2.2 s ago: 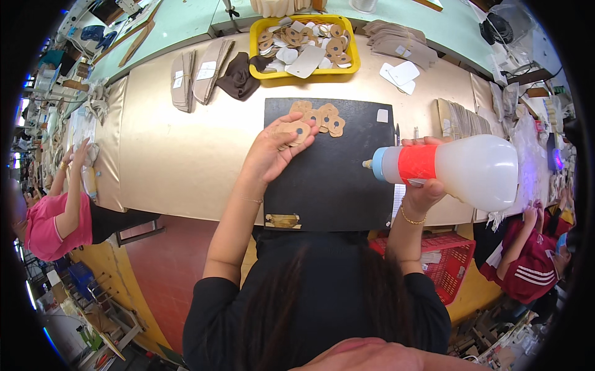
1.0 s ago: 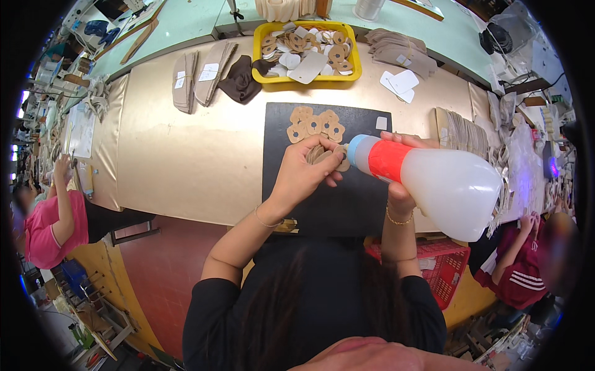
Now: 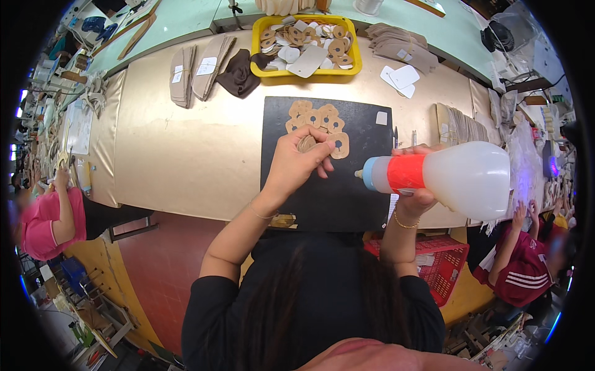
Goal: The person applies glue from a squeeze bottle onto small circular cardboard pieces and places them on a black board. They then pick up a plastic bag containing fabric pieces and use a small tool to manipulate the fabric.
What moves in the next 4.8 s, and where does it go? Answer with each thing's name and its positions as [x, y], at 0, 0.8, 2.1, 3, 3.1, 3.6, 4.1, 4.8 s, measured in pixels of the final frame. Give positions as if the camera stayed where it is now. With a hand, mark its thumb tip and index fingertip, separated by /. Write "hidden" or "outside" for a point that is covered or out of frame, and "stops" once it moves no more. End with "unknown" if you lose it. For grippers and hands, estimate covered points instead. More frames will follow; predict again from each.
glue squeeze bottle with red band: [442, 178] [446, 170] [445, 182] [452, 178] [455, 178] [447, 171] [442, 171] [432, 173]
stack of brown cardboard rings: [308, 145] [282, 132] [312, 144] [307, 126] [304, 131] [322, 151] [327, 156] [321, 147]
brown cardboard ring: hidden [298, 128] [344, 148] [332, 121] stops
left hand: [333, 143]/[328, 143] [296, 124]/[299, 114] [338, 141]/[333, 142] [326, 126]/[322, 126] [311, 120]/[314, 116] [343, 150]/[343, 139] [349, 154]/[348, 149] [343, 145]/[341, 146]
right hand: [421, 203]/[418, 142] [433, 190]/[431, 135] [417, 211]/[424, 136] [451, 199]/[438, 150] [452, 198]/[440, 149] [419, 193]/[427, 127] [407, 188]/[422, 125] [410, 197]/[408, 142]

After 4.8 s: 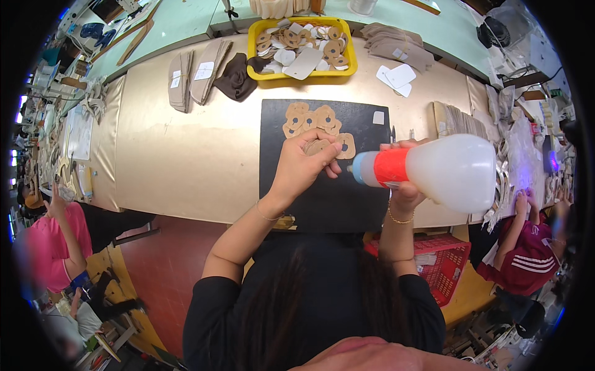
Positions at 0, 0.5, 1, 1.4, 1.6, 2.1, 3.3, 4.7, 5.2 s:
glue squeeze bottle with red band: [428, 171] [444, 174] [439, 166] [428, 161] [441, 164] [431, 170] [448, 169] [432, 179] [447, 178]
stack of brown cardboard rings: [317, 147] [318, 129] [318, 147] [322, 152] [321, 151] [319, 149] [316, 149] [322, 154] [304, 119]
brown cardboard ring: [344, 147] [325, 116] hidden hidden hidden hidden hidden hidden hidden
brown cardboard ring: hidden hidden hidden hidden hidden hidden [333, 152] [350, 157] [325, 121]
left hand: [339, 145]/[337, 146] [332, 128]/[335, 124] [344, 149]/[342, 142] [347, 156]/[342, 156] [346, 153]/[344, 153] [345, 149]/[343, 148] [338, 148]/[340, 144] [348, 154]/[343, 152] [319, 122]/[313, 114]
right hand: [406, 195]/[404, 140] [429, 193]/[428, 143] [416, 183]/[418, 124] [399, 176]/[408, 122] [413, 178]/[423, 124] [407, 192]/[412, 136] [427, 187]/[431, 130] [402, 204]/[412, 146] [434, 198]/[433, 145]

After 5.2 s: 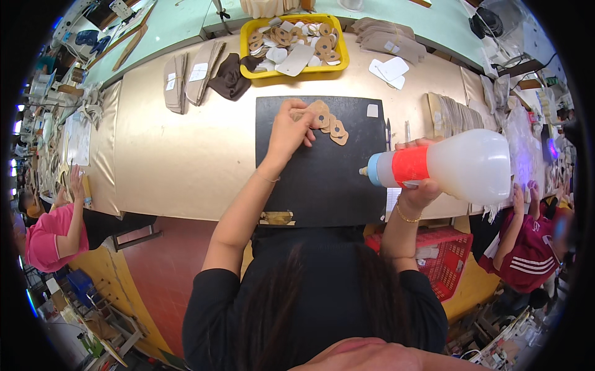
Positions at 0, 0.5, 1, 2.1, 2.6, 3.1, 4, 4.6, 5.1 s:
glue squeeze bottle with red band: [443, 166] [441, 161] [426, 173] [442, 175] [439, 168] [434, 164] [421, 169] [428, 175] [441, 163]
stack of brown cardboard rings: [298, 115] [310, 145] [317, 146] [306, 136] [282, 131] [313, 146] [322, 151] [318, 145] [320, 146]
brown cardboard ring: hidden [332, 145] [338, 150] [313, 131] stops
brown cardboard ring: hidden hidden hidden hidden [288, 130] [336, 148] [339, 154] stops
left hand: [313, 117]/[307, 110] [332, 143]/[331, 139] [341, 144]/[337, 144] [324, 137]/[319, 138] [288, 122]/[288, 112] [334, 148]/[331, 150] [337, 153]/[337, 160] [336, 144]/[334, 151] [339, 146]/[338, 153]
right hand: [430, 186]/[427, 134] [419, 181]/[424, 120] [377, 191]/[405, 124] [421, 202]/[418, 140] [420, 193]/[418, 135] [405, 191]/[409, 122] [370, 194]/[392, 125] [393, 201]/[399, 138] [413, 195]/[419, 123]

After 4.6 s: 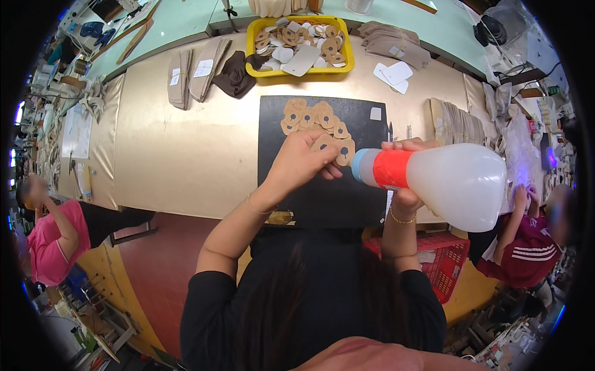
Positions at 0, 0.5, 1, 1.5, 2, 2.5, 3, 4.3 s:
glue squeeze bottle with red band: [431, 178] [444, 167] [445, 164] [448, 162] [447, 163] [434, 168] [442, 174] [438, 160]
stack of brown cardboard rings: [323, 146] [325, 146] [326, 150] [316, 146] [306, 142] [320, 146] [326, 152] [261, 127]
brown cardboard ring: [344, 152] [347, 154] [347, 158] [288, 126] hidden hidden hidden hidden
brown cardboard ring: hidden hidden hidden hidden [320, 136] [340, 145] [344, 141] [275, 114]
left hand: [340, 145]/[338, 153] [343, 147]/[341, 154] [341, 151]/[339, 159] [278, 108]/[278, 114] [318, 130]/[317, 130] [341, 140]/[335, 140] [340, 138]/[337, 138] [266, 124]/[263, 116]
right hand: [397, 202]/[403, 141] [416, 197]/[423, 127] [411, 181]/[429, 122] [424, 179]/[434, 126] [423, 186]/[428, 125] [400, 189]/[412, 124] [406, 195]/[425, 129] [423, 180]/[424, 129]

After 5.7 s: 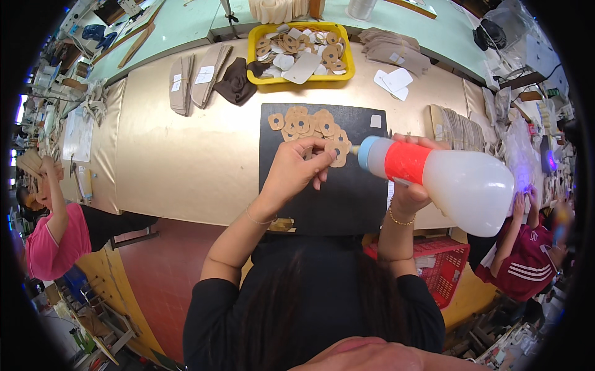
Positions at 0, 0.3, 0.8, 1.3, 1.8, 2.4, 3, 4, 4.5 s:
glue squeeze bottle with red band: [437, 176] [426, 180] [431, 171] [432, 159] [438, 162] [443, 166] [447, 167] [439, 161] [439, 157]
brown cardboard ring: [337, 155] [339, 150] [299, 124] [295, 113] stops
brown cardboard ring: hidden hidden hidden [270, 133] [292, 147] [315, 143] [324, 150] [332, 155] hidden
left hand: [335, 153]/[334, 153] [336, 149]/[335, 147] [297, 123]/[291, 122] [270, 126]/[272, 116] [297, 133]/[298, 128] [318, 147]/[314, 130] [333, 148]/[330, 140] [334, 155]/[331, 146] unknown
right hand: [408, 200]/[418, 134] [393, 205]/[402, 140] [417, 194]/[413, 142] [421, 181]/[417, 133] [430, 183]/[426, 134] [434, 189]/[429, 136] [432, 188]/[426, 135] [409, 176]/[420, 132] [410, 172]/[420, 129]

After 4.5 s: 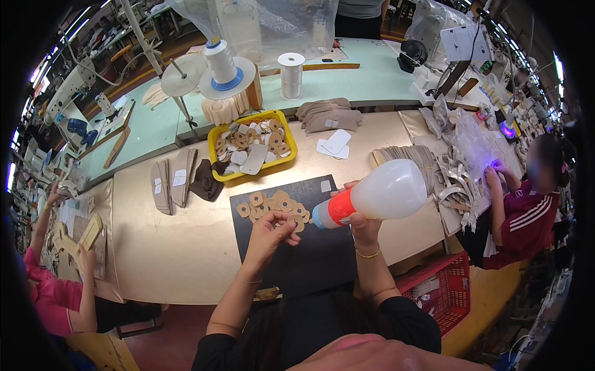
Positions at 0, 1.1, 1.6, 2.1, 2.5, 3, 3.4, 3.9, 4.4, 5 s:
glue squeeze bottle with red band: [372, 197] [393, 147] [376, 28] [375, 30] [375, 85] [363, 171] [375, 187] [353, 189] [362, 200] [385, 193]
brown cardboard ring: hidden [292, 225] [289, 225] [287, 226] [288, 225] [289, 220] [296, 216] [297, 220] [294, 216] [300, 236]
right hand: [347, 219]/[352, 181] [362, 180]/[366, 133] [366, 30]/[369, 18] [361, 32]/[372, 12] [363, 99]/[356, 78] [371, 198]/[332, 149] [362, 210]/[355, 164] [334, 212]/[340, 164] [347, 227]/[338, 180] [391, 203]/[368, 185]

